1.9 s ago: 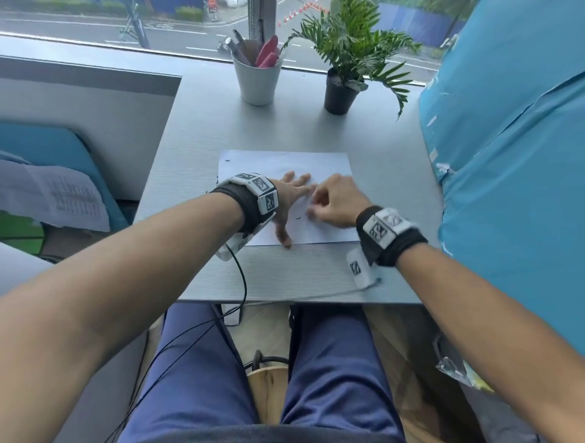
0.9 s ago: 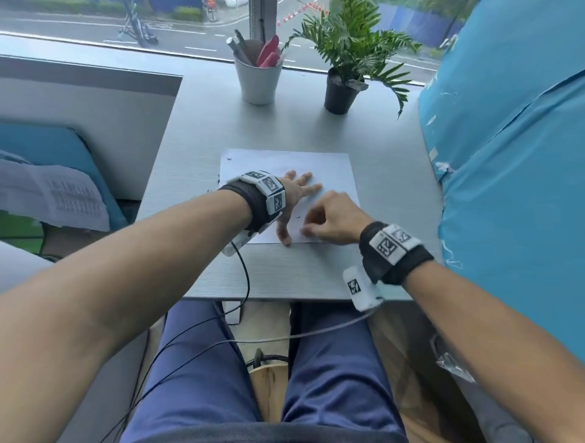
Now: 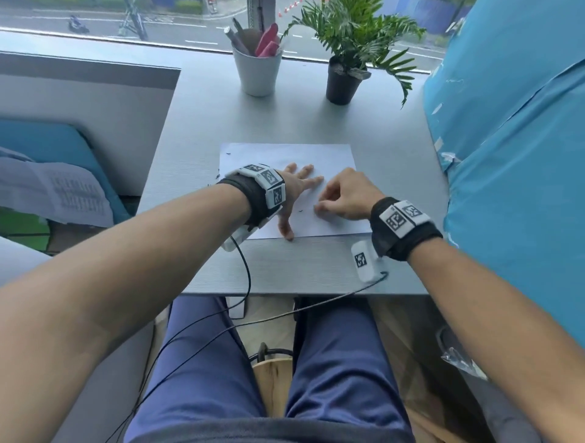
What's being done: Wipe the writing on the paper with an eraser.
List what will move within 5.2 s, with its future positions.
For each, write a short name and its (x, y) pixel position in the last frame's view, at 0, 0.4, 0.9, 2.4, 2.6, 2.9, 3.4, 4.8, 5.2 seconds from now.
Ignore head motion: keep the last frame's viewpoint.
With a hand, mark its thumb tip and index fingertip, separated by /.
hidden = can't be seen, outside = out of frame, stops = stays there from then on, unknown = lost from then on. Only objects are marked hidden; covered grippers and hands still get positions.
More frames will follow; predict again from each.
left hand: (288, 241)/(319, 176) (288, 242)/(319, 176) (289, 242)/(319, 176) (318, 199)/(307, 161) (305, 229)/(321, 180) (302, 235)/(320, 176) (303, 235)/(321, 175) (298, 239)/(325, 182) (297, 239)/(322, 182)
right hand: (318, 209)/(323, 207) (316, 217)/(321, 216) (337, 191)/(337, 181) (346, 197)/(342, 194) (347, 189)/(343, 184) (327, 188)/(325, 189) (312, 211)/(305, 208) (327, 199)/(327, 198) (310, 219)/(310, 217)

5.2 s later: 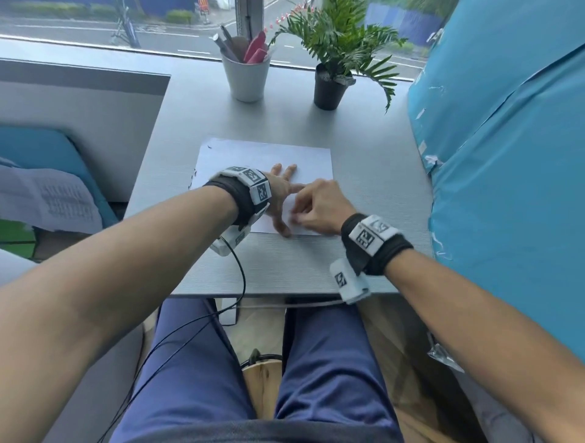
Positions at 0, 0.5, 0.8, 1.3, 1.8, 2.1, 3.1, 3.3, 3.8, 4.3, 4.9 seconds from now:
left hand: (285, 239)/(310, 184) (285, 239)/(311, 183) (286, 240)/(311, 183) (287, 239)/(311, 182) (285, 238)/(311, 182) (286, 239)/(311, 181) (292, 233)/(305, 171) (287, 238)/(304, 170) (286, 239)/(304, 169) (285, 238)/(310, 172) (284, 238)/(310, 172)
right hand: (298, 219)/(298, 217) (307, 212)/(306, 212) (303, 224)/(303, 223) (311, 212)/(311, 210) (320, 203)/(321, 201) (313, 209)/(314, 208) (308, 199)/(310, 197) (297, 224)/(295, 222) (301, 220)/(301, 217) (312, 201)/(315, 199) (318, 194)/(321, 193)

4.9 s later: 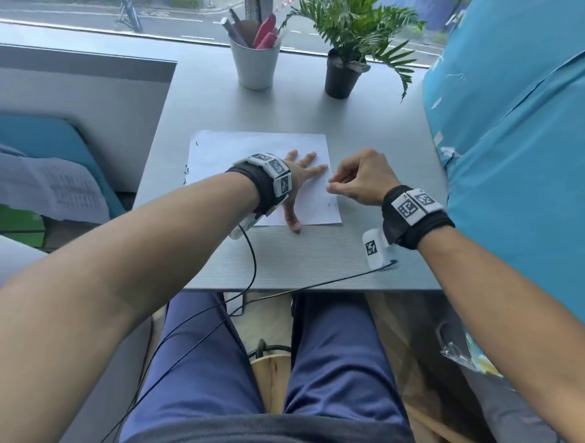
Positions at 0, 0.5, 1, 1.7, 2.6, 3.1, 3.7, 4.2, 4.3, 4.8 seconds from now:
white sheet of paper: (261, 176) (261, 176) (261, 176) (271, 181) (272, 184) (272, 184) (272, 184) (272, 184) (272, 184) (295, 186)
left hand: (294, 233)/(321, 164) (296, 234)/(322, 163) (296, 234)/(323, 163) (324, 230)/(323, 184) (249, 184)/(258, 168) (239, 182)/(224, 149) (215, 177)/(193, 146) (242, 198)/(224, 161) (234, 192)/(201, 155) (295, 217)/(279, 182)
right hand: (330, 187)/(333, 186) (313, 213)/(317, 211) (338, 176)/(340, 173) (329, 182)/(326, 180) (333, 185)/(326, 184) (337, 186)/(330, 189) (350, 187)/(346, 192) (352, 187)/(348, 192) (351, 187)/(346, 189) (322, 179)/(318, 169)

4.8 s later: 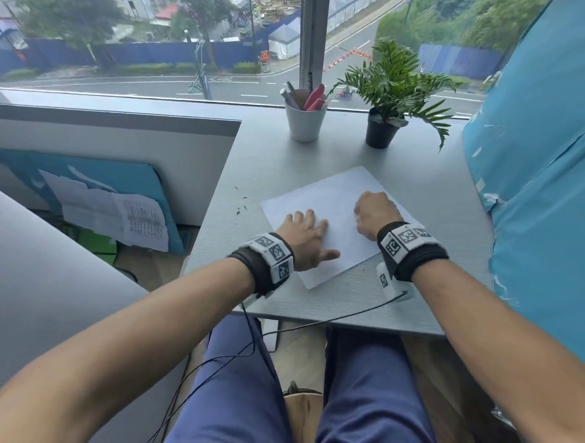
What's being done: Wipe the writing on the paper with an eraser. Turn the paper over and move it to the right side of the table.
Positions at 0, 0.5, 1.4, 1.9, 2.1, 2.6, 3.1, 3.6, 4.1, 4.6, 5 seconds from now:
white sheet of paper: (336, 224) (340, 222) (340, 220) (341, 220) (339, 218) (351, 165) (331, 103) (442, 112) (460, 137) (485, 129) (460, 137)
left hand: (334, 253)/(321, 221) (308, 245)/(320, 189) (314, 244)/(319, 185) (316, 243)/(309, 192) (319, 241)/(303, 198) (302, 199)/(280, 179) (292, 153)/(278, 143) (375, 248)/(381, 227) (336, 238)/(317, 198) (400, 233)/(396, 202) (367, 213)/(348, 173)
right hand: (361, 219)/(357, 210) (341, 205)/(341, 200) (335, 194)/(337, 193) (383, 210)/(384, 210) (374, 204)/(372, 203) (363, 152)/(363, 146) (399, 109)/(407, 95) (508, 108)/(508, 94) (512, 148)/(512, 136) (526, 136)/(529, 126) (500, 142)/(504, 133)

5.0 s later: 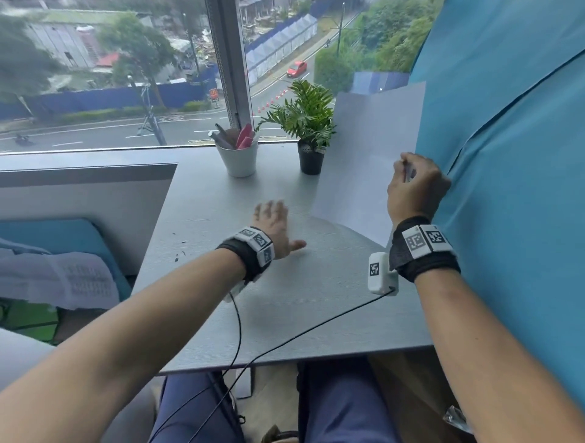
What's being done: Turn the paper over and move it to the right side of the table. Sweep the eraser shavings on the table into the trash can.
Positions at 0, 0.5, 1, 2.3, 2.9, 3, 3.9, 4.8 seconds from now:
white sheet of paper: (370, 161) (364, 195) (339, 248) (360, 240) stops
left hand: (306, 239)/(284, 203) (282, 231)/(272, 206) (311, 266)/(313, 237) (252, 253)/(240, 224) (241, 318)/(252, 276) (226, 297)/(227, 256) (262, 289)/(258, 244) (300, 226)/(282, 200)
right hand: (401, 162)/(403, 154) (407, 185)/(403, 179) (370, 232)/(363, 228) (364, 313)/(376, 290) stops

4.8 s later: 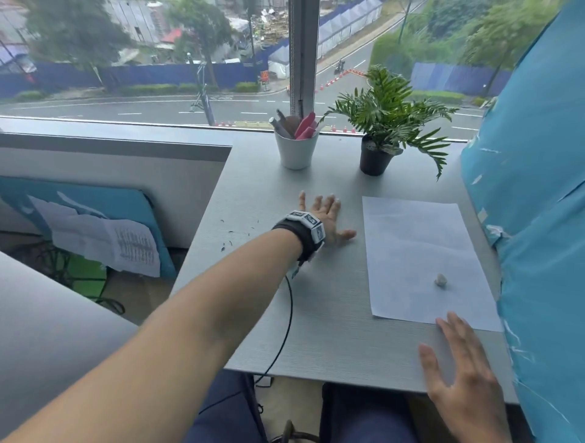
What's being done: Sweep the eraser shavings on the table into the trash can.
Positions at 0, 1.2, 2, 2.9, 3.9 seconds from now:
left hand: (356, 232)/(337, 200) (267, 240)/(236, 211) (263, 311)/(278, 259) (194, 315)/(227, 275) unknown

